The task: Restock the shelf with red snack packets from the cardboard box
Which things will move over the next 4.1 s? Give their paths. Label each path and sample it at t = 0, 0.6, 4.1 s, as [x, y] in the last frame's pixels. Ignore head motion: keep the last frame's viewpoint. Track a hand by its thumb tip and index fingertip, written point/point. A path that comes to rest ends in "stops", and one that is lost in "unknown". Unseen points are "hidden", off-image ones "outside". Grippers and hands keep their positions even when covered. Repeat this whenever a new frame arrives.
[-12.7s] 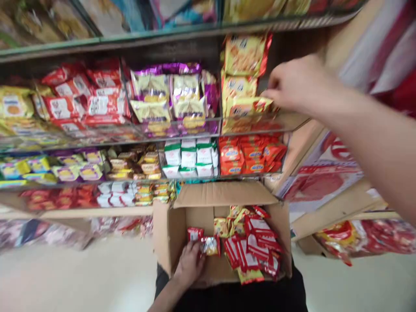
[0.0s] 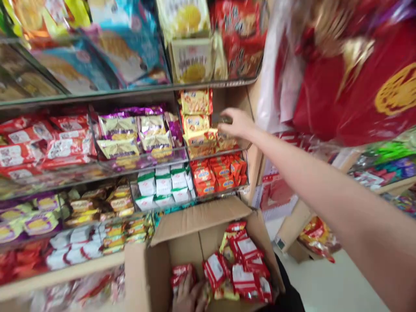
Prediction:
right hand: [221, 122]/[220, 115] [250, 293]/[239, 256] [223, 215]/[216, 214]

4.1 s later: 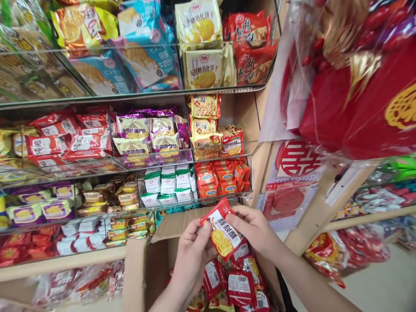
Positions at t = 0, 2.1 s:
red snack packet with cookie picture: [223, 231] [234, 144]
left hand: [211, 223]/[211, 224] [191, 286]/[188, 283]
right hand: [225, 217]/[218, 216] [232, 302]/[223, 300]

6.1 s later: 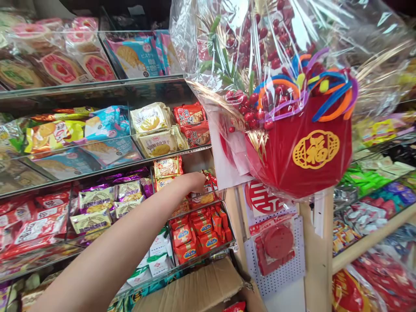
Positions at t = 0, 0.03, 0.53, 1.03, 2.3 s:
left hand: [206, 193]/[204, 189] [205, 193]/[203, 189] [202, 203]/[207, 180] [214, 193]/[217, 175] outside

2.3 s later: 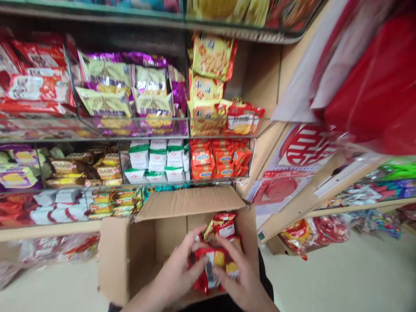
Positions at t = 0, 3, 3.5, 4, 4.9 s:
yellow snack packet with red edges: [213, 57] [213, 57] [197, 66] [211, 50] [239, 56]
yellow snack packet with red edges: [206, 89] [206, 89] [206, 89] [206, 89] [193, 73]
red snack packet with white label: [211, 267] [231, 97] hidden hidden hidden
left hand: [209, 253]/[207, 225] [239, 123]/[233, 121] unknown
right hand: [219, 265]/[215, 239] [241, 104]/[238, 103] [202, 83]/[207, 52] [220, 61]/[226, 39] [248, 60]/[258, 51]

